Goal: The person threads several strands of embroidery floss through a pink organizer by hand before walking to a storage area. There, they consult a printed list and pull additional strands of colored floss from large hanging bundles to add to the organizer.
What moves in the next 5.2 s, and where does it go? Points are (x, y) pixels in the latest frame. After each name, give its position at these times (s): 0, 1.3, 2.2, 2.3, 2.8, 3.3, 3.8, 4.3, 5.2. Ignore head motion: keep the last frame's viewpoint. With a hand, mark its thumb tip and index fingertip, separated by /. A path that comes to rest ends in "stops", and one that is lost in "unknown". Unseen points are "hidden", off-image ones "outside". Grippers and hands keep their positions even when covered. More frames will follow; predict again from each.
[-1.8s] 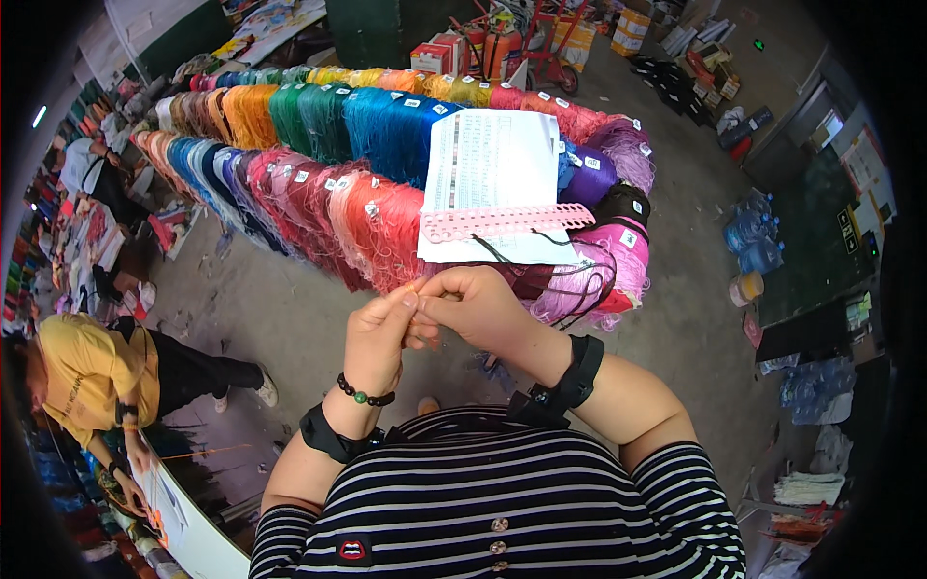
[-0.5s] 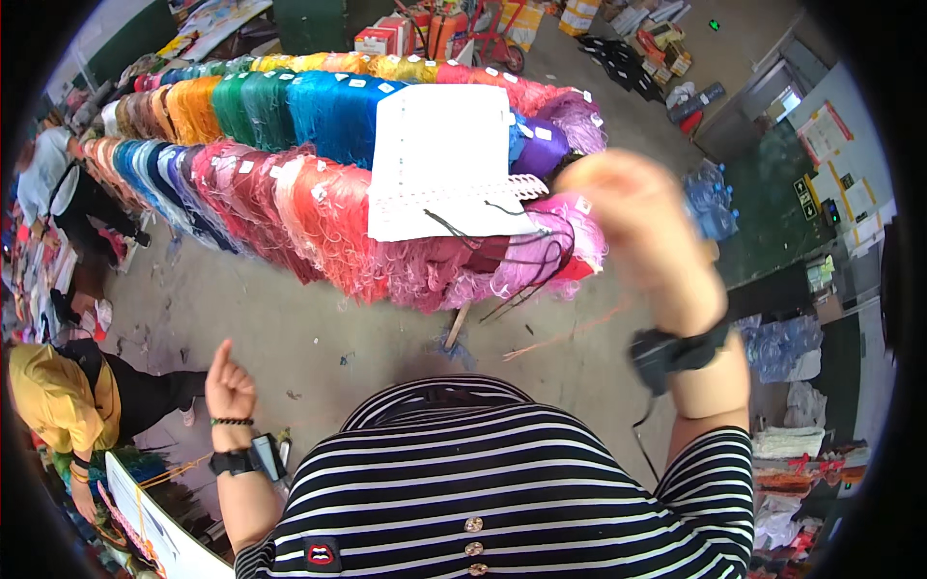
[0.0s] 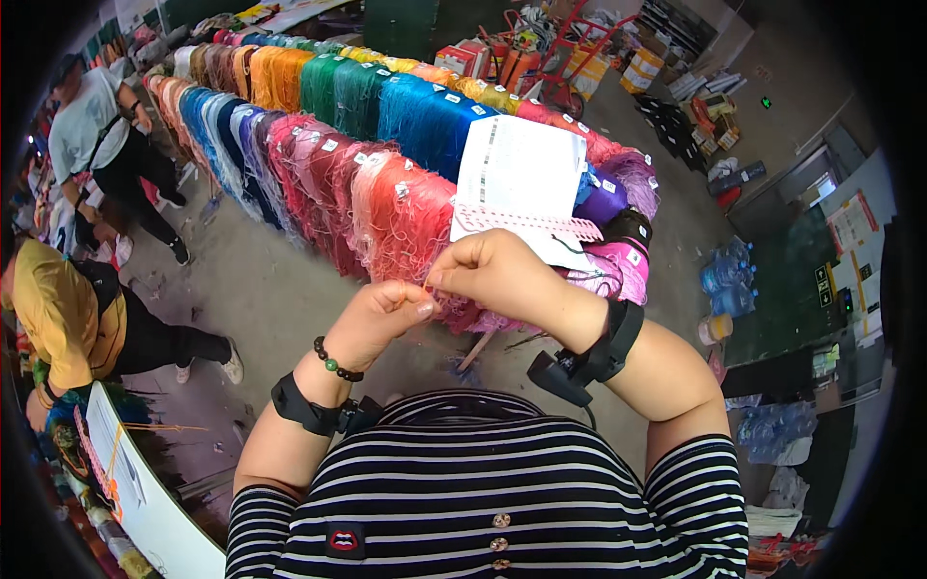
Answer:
orange embroidery floss: (432, 294) (417, 277) (438, 288) (444, 289) (488, 316) (449, 222) (449, 228) (432, 241) (436, 238)
left hand: (429, 307)/(436, 299) (396, 291)/(413, 287) (433, 289)/(440, 298) (436, 287)/(443, 296) (400, 231)/(420, 235) (442, 213)/(440, 211) (455, 236)/(449, 217) (427, 242)/(418, 227) (424, 230)/(422, 216)
right hand: (440, 280)/(440, 286) (433, 253)/(427, 265) (451, 296)/(453, 287) (457, 295)/(459, 288) (596, 186)/(588, 190) (464, 217)/(468, 235) (467, 226)/(474, 242) (462, 232)/(468, 238) (475, 235)/(470, 230)

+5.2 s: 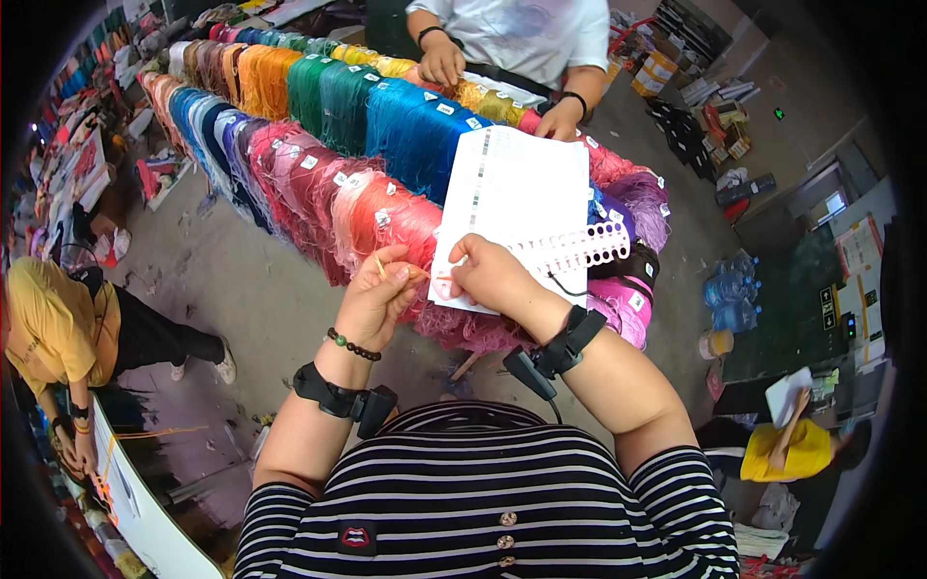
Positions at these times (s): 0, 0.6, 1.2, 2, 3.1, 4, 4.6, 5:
pink perforated floss organizer: (539, 256) (549, 255) (555, 252) (515, 261) (515, 261) (515, 261) (529, 258) (528, 260)
orange embroidery floss: (417, 276) (423, 281) (327, 310) (416, 289) (528, 336) (448, 353) (448, 287) (447, 283)
left hand: (404, 268)/(403, 251) (433, 288)/(433, 254) (231, 340)/(241, 336) (433, 306)/(425, 255) (395, 341)/(401, 325) (439, 345)/(443, 349) (435, 273)/(429, 263) (445, 280)/(434, 260)
right hand: (462, 273)/(456, 265) (454, 264)/(453, 260) (453, 268)/(453, 261) (429, 296)/(427, 295) (592, 287)/(567, 283) (466, 343)/(461, 350) (453, 270)/(459, 283) (453, 271)/(468, 285)

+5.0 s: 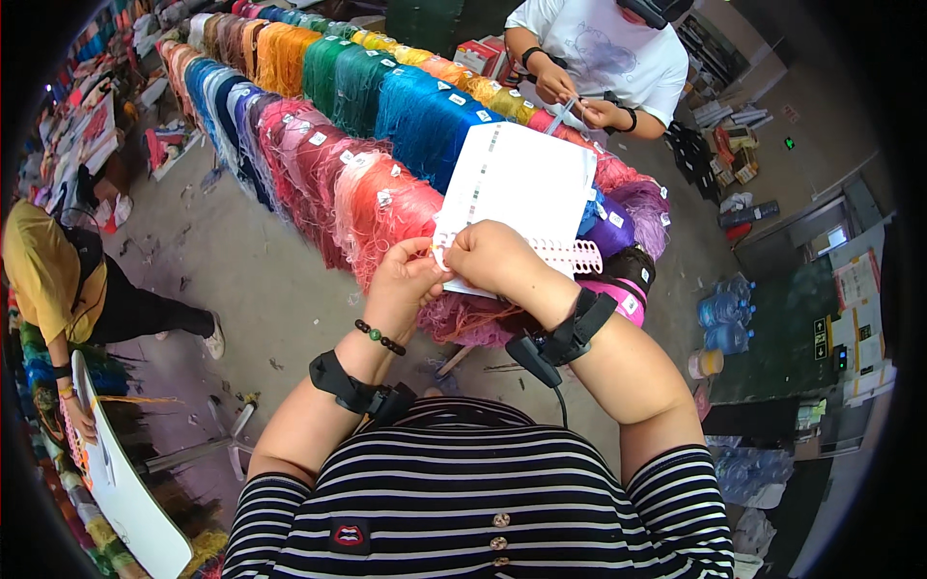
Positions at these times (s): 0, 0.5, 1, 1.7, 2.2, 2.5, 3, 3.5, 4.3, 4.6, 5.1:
pink perforated floss organizer: (524, 253) (531, 250) (543, 248) (544, 248) (536, 253) (529, 256) (537, 327) (707, 371) (497, 181) (391, 139) (400, 145)
printed paper list: (519, 200) (519, 200) (519, 200) (519, 200) (514, 204) (516, 207) (516, 218) (512, 222) (394, 130) (369, 113) (361, 108)
orange embroidery floss: (442, 268) (442, 269) (435, 270) (409, 285) hidden hidden hidden (643, 319) hidden hidden hidden
left hand: (440, 265)/(431, 244) (420, 260)/(414, 237) (400, 267)/(405, 246) (340, 287)/(334, 273) (429, 267)/(431, 268) (430, 268)/(432, 270) (400, 258)/(414, 268) (430, 233)/(425, 244) (325, 149)/(331, 145) (313, 131)/(317, 128) (287, 123)/(285, 107)
right hand: (449, 256)/(462, 272) (459, 255)/(457, 256) (456, 252)/(454, 252) (458, 257)/(456, 256) (509, 247)/(510, 228) (520, 258)/(521, 233) (565, 331)/(562, 320) (722, 380)/(718, 374) (517, 189)/(512, 185) (404, 131)/(405, 134) (413, 136)/(419, 139)

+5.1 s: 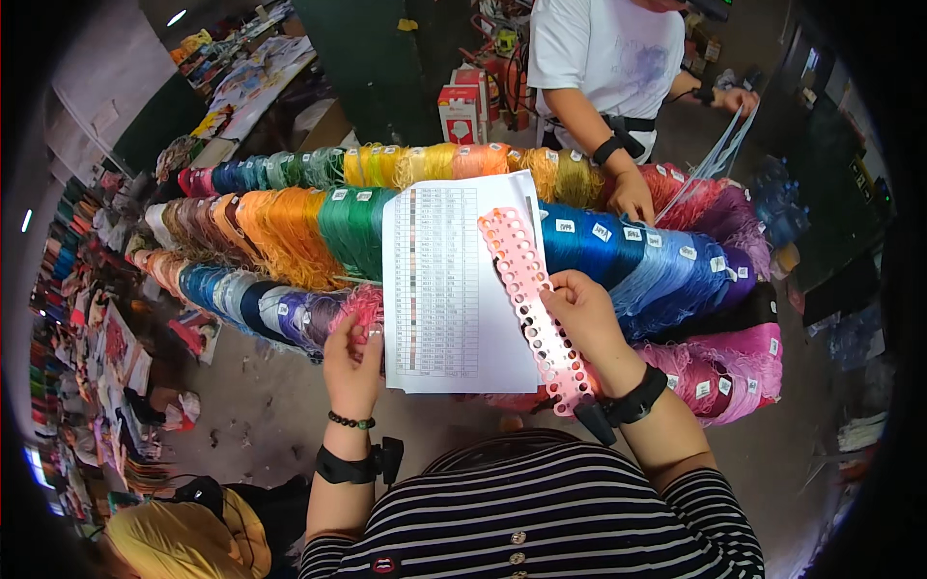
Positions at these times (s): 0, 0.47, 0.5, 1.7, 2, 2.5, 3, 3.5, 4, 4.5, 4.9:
pink perforated floss organizer: (533, 308) (536, 307) (536, 305) (561, 281) stops
left hand: (376, 337)/(356, 316) (311, 336)/(305, 322) (310, 336)/(304, 322) (243, 339)/(242, 335) (219, 329)/(218, 326) (218, 312)/(218, 310) (205, 283)/(191, 282) (177, 282)/(178, 282) (182, 281)/(183, 284) (175, 284)/(178, 286) (186, 283)/(187, 287)
right hand: (545, 294)/(548, 290) (555, 309)/(563, 293) (555, 306)/(563, 291) (640, 328)/(643, 328) (645, 319)/(649, 324) (660, 314)/(659, 330) (599, 317)/(639, 321) (641, 355)/(661, 317) (611, 316)/(644, 324) (617, 320)/(645, 324) (616, 322)/(646, 325)

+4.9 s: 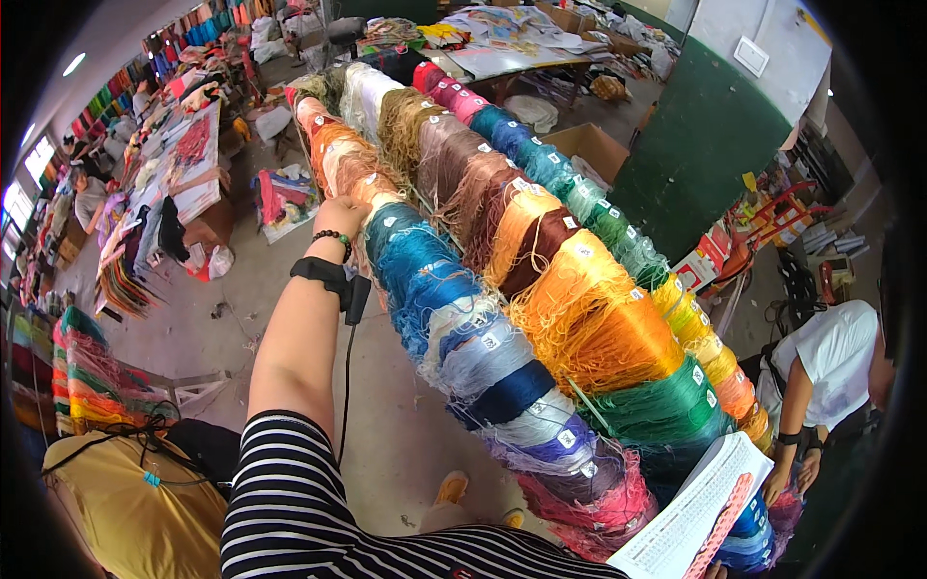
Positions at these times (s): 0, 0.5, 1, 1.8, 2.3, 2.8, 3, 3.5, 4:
cream embroidery floss: hidden hidden hidden (356, 200) (312, 316) (335, 545) outside outside hidden
left hand: (365, 208)/(360, 209) (356, 196)/(356, 201) (365, 196)/(359, 203) (355, 193)/(349, 197) (279, 365)/(282, 374) (338, 511)/(343, 514) outside outside (728, 575)/(727, 569)
right hand: (719, 563)/(720, 566) (715, 561)/(721, 563) (721, 560)/(720, 565) (707, 568)/(720, 564) (779, 520)/(788, 508) (624, 559)/(623, 540) outside outside unknown

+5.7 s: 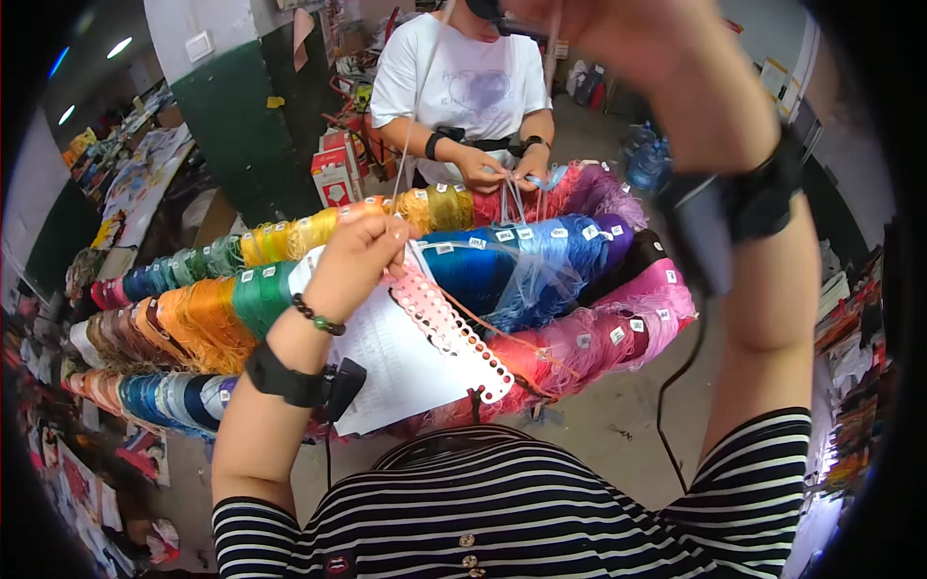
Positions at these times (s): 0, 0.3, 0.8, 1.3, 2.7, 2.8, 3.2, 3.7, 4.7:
cream embroidery floss: (403, 166) (430, 116) (406, 204) (445, 247) (387, 256) (389, 253) (394, 256) (394, 284) (407, 291)
left hand: (408, 229)/(421, 236) (390, 252)/(401, 254) (385, 247)/(393, 229) (437, 268)/(449, 258) (377, 256)/(376, 247) (378, 255)/(377, 246) (386, 253)/(386, 243) (385, 282)/(387, 271) (390, 300)/(403, 294)

